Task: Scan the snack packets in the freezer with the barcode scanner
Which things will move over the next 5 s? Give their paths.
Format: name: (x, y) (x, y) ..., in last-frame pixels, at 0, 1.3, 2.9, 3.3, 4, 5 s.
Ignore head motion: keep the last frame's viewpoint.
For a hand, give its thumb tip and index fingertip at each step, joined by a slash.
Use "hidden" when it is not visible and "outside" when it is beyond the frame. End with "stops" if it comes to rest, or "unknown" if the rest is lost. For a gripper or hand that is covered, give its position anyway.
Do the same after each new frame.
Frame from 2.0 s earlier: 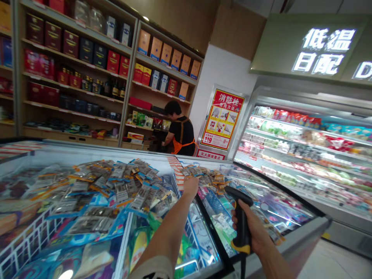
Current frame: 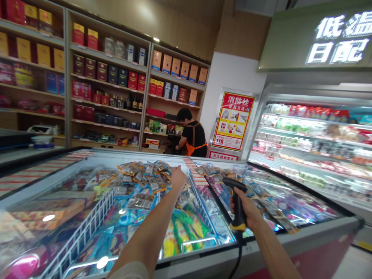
black and yellow barcode scanner: (238, 202) (271, 204) (239, 193) (238, 194) (237, 192) (236, 187)
small orange-edged snack packet: hidden (232, 178) (193, 172) (169, 168) hidden hidden
left hand: (186, 171)/(183, 167) (238, 185)/(236, 182) (192, 174)/(190, 173) (176, 169)/(173, 169) (190, 183)/(189, 182) (208, 181)/(207, 178)
right hand: (233, 189)/(233, 196) (265, 192)/(264, 198) (237, 181)/(236, 189) (234, 181)/(235, 189) (234, 182)/(234, 188) (233, 177)/(232, 183)

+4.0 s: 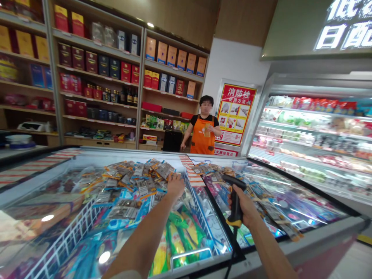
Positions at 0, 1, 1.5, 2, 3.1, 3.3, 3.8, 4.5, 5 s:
black and yellow barcode scanner: (235, 198) (235, 192) (238, 198) (235, 201) (238, 196) (240, 197) (245, 190) (235, 180) (221, 183)
small orange-edged snack packet: hidden (205, 180) (203, 183) (202, 178) (183, 174) (175, 170) hidden hidden hidden
small blue-edged snack packet: hidden hidden hidden hidden hidden hidden hidden (201, 172) (193, 160)
left hand: (185, 185)/(184, 183) (205, 182)/(203, 179) (201, 178)/(200, 176) (199, 176)/(200, 174) (184, 171)/(182, 169) (182, 171)/(179, 166) unknown
right hand: (233, 186)/(232, 193) (231, 180)/(230, 186) (234, 184)/(233, 192) (231, 183)/(229, 192) (234, 182)/(234, 190) (236, 183)/(236, 190) (241, 178)/(241, 184) (231, 170)/(229, 175) (217, 171)/(215, 177)

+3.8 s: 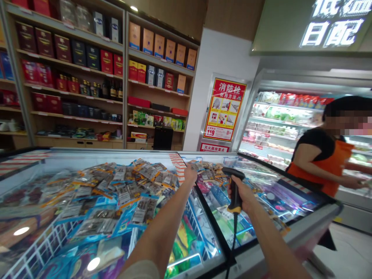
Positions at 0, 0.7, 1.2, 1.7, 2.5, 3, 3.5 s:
black and yellow barcode scanner: (235, 188) (225, 179) (210, 184) (215, 187) (216, 191) (208, 196) (208, 201)
small blue-edged snack packet: hidden (191, 170) (182, 159) (182, 161) (181, 164) (180, 171) hidden
right hand: (231, 176)/(231, 183) (221, 168)/(219, 173) (206, 171)/(204, 177) (211, 173)/(209, 179) (210, 177)/(210, 186) (201, 184)/(202, 192) (200, 187)/(201, 194)

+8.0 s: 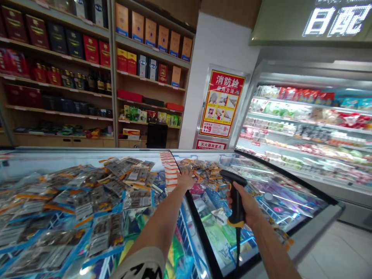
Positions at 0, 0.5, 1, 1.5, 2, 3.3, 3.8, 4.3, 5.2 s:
black and yellow barcode scanner: (236, 196) (234, 206) (227, 212) (226, 213) (237, 212) (266, 219) (230, 217) (215, 224) (237, 225)
small clear snack packet: hidden (198, 186) (185, 182) (170, 177) (137, 174) hidden hidden hidden hidden
small orange-edged snack packet: hidden hidden hidden hidden hidden hidden hidden (184, 184) (156, 181)
left hand: (195, 178)/(193, 172) (201, 184)/(197, 179) unknown
right hand: (232, 183)/(231, 189) (230, 190)/(228, 196) (223, 193)/(220, 201) (220, 193)/(218, 200) (232, 195)/(231, 203) (260, 202)/(257, 209) (226, 197)/(224, 205) (210, 202)/(208, 211) (231, 204)/(230, 212)

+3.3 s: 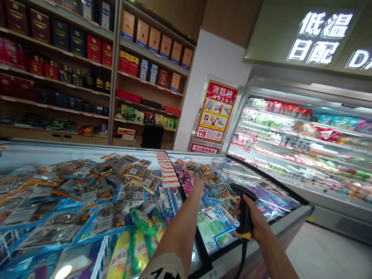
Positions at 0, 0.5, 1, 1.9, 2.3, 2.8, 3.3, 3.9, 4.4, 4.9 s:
black and yellow barcode scanner: (244, 209) (216, 206) (203, 208) (221, 211) (236, 215) (254, 222) (246, 218) (226, 224) (222, 223) (210, 225)
small orange-edged snack packet: hidden hidden (178, 181) (153, 177) hidden hidden hidden hidden hidden hidden
small silver and blue snack packet: hidden hidden hidden hidden hidden hidden (201, 185) (195, 179) (193, 178) (183, 178)
right hand: (240, 196)/(238, 202) (213, 190)/(211, 197) (200, 191)/(198, 199) (217, 195)/(216, 202) (233, 200)/(232, 207) (250, 207)/(249, 213) (245, 202)/(241, 208) (227, 202)/(220, 210) (220, 203)/(214, 208) (203, 212)/(204, 221)

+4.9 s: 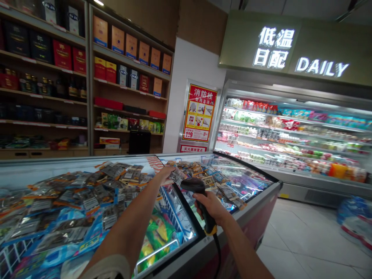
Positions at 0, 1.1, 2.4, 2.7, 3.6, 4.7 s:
black and yellow barcode scanner: (201, 203) (210, 193) (209, 199) (211, 197) (223, 195) (234, 200)
small silver and blue snack packet: (176, 175) (202, 182) (182, 178) (186, 179) (150, 176) hidden
left hand: (176, 166)/(178, 166) (201, 175)/(201, 178) (181, 173)/(180, 170) (183, 173)/(182, 169) (151, 175)/(151, 169) (200, 182)/(198, 182)
right hand: (194, 194)/(196, 202) (206, 185)/(208, 188) (208, 182)/(203, 189) (211, 180)/(205, 188) (220, 181)/(217, 188) (233, 187)/(230, 193)

